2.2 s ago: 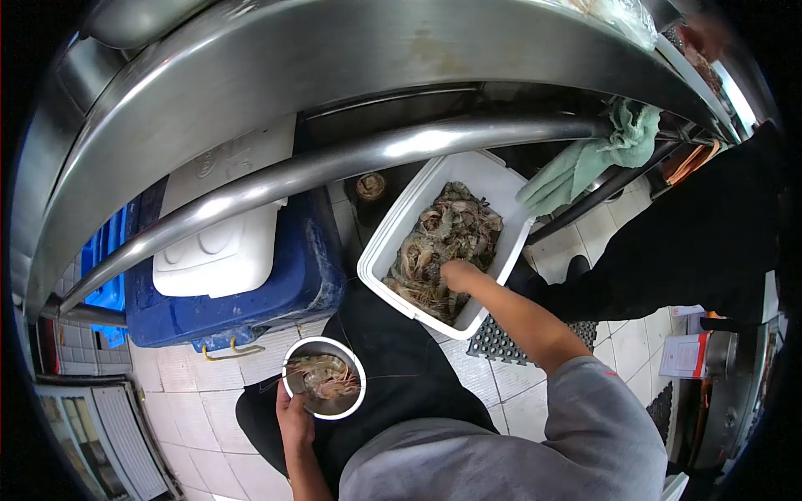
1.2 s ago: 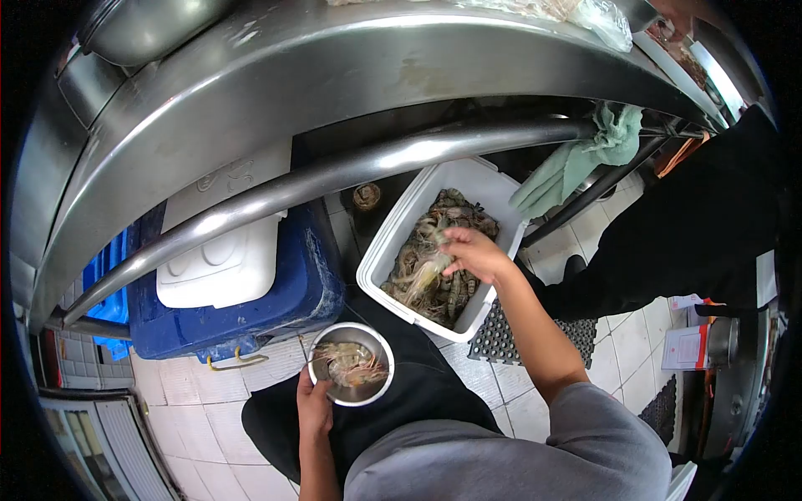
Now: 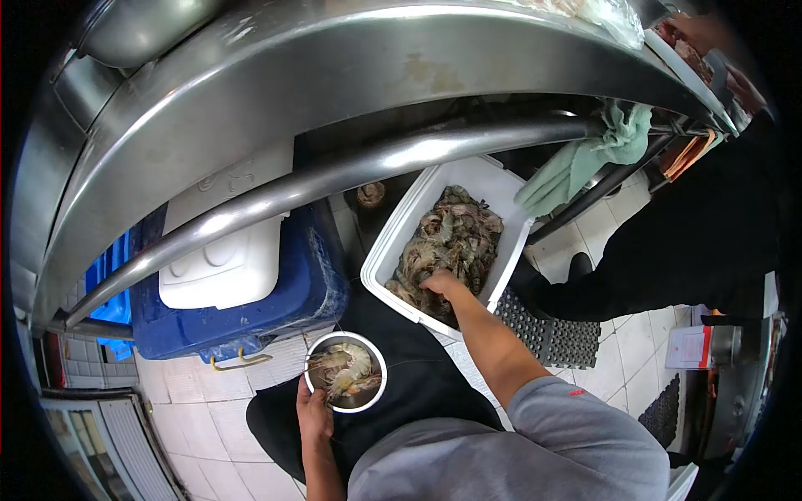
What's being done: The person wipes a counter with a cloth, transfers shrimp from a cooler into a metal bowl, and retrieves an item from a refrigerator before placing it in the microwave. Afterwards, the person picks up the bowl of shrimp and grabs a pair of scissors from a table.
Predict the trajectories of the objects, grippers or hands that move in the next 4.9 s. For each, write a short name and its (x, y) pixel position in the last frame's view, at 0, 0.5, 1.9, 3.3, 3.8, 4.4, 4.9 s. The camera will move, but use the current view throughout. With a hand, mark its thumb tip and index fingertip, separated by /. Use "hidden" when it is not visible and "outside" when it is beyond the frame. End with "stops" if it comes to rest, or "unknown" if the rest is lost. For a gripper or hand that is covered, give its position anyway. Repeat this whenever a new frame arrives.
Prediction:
small metal bowl: (346, 372) (348, 364) (323, 384) (288, 395) (227, 425) (239, 417) (235, 417)
raw shrimp: (426, 289) (438, 270) (323, 370) hidden hidden hidden hidden
white cooler lid: (226, 240) (226, 240) (226, 240) (451, 246) (449, 248) (446, 248) (426, 255)
white cooler: (449, 247) (449, 247) (449, 247) (449, 247) (449, 247) (440, 258) (425, 266)
left hand: (325, 385)/(316, 363) (328, 380)/(318, 354) (308, 398)/(298, 377) (275, 408)/(264, 382) (219, 433)/(211, 412) (224, 425)/(222, 406) (230, 430)/(216, 408)
right hand: (424, 285)/(433, 276) (437, 249)/(429, 245) (287, 164)/(295, 153) (514, 251)/(513, 238) (510, 249)/(514, 246) (511, 227)/(537, 208) (406, 300)/(404, 254)

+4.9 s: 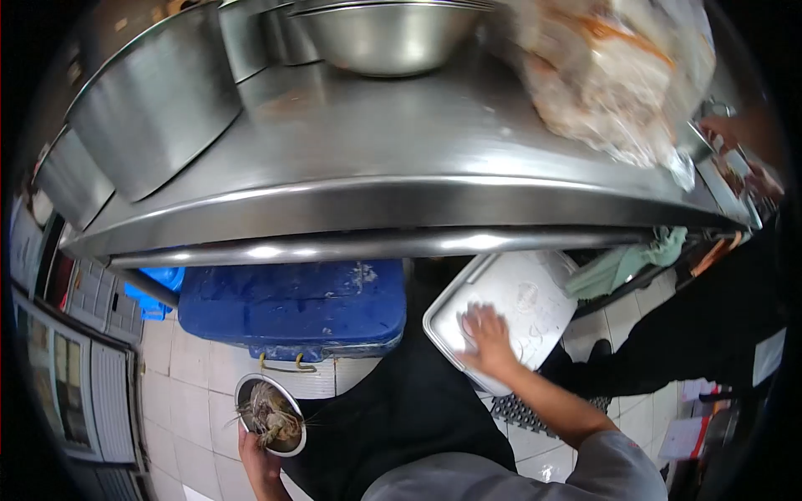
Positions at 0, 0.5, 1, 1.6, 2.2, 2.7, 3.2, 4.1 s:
small metal bowl: (269, 415) (272, 419) (262, 411) (232, 416) outside hidden hidden hidden
white cooler lid: (504, 313) (496, 298) (494, 285) hidden hidden hidden hidden hidden
white cooler: (499, 322) (466, 321) (469, 309) hidden hidden hidden hidden hidden
left hand: (260, 426)/(251, 401) (262, 435)/(249, 414) (256, 432)/(241, 416) (236, 442)/(223, 436) outside unknown
right hand: (464, 348)/(473, 309) (467, 340)/(470, 297) (471, 318)/(462, 275) (467, 286)/(461, 264) (307, 396)/(317, 384) (184, 354)/(196, 353) (72, 370)/(75, 370) unknown

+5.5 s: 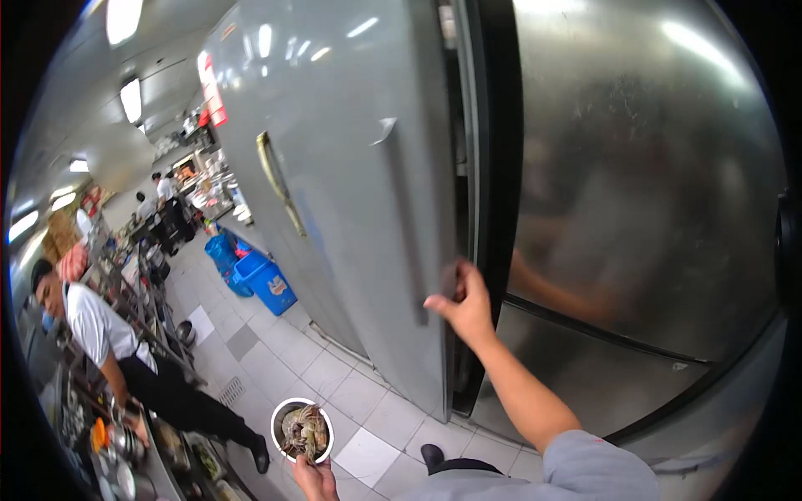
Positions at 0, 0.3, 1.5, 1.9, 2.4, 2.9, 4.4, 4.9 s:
small metal bowl: (302, 431) (287, 388) hidden hidden hidden hidden (242, 375) (223, 341)
gray refrigerator door: (370, 213) (249, 205) (239, 270) stops
small yellow food piece: hidden hidden hidden hidden hidden (419, 384) (427, 368) (271, 313)
left hand: (304, 451)/(295, 438) (286, 406)/(286, 397) (229, 379)/(233, 376) (223, 383)/(225, 381) (222, 393)/(223, 391) (236, 388)/(238, 383) (238, 385)/(234, 379) (219, 348)/(216, 346)
right hand: (425, 301)/(458, 260) (372, 366)/(387, 315) (427, 356)/(437, 351) (424, 327)/(431, 319) (422, 314)/(430, 308) (423, 389)/(426, 384) (433, 381)/(436, 382) (270, 316)/(280, 316)

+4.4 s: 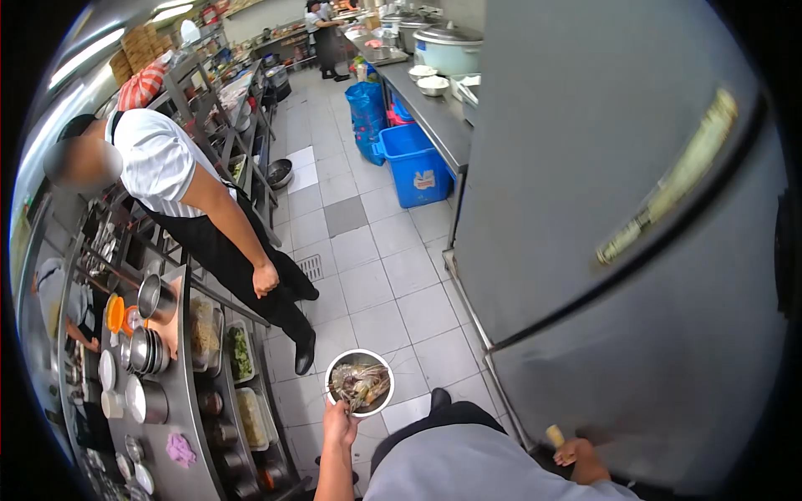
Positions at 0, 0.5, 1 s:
small metal bowl: (360, 382) (337, 280) (312, 158)
small yellow food piece: (556, 437) (427, 261) (447, 243)
left hand: (349, 402)/(342, 378) (328, 295)/(323, 281) (304, 166)/(304, 160)
right hand: (553, 455)/(554, 457) (425, 268)/(439, 272) (441, 249)/(449, 254)

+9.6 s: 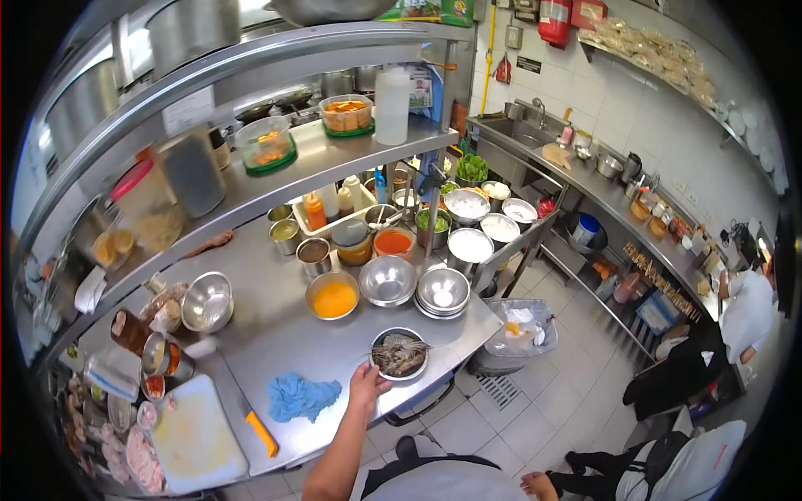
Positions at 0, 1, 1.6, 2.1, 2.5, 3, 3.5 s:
blue cloth: (302, 397) (302, 397) (302, 397) (289, 415) hidden hidden hidden

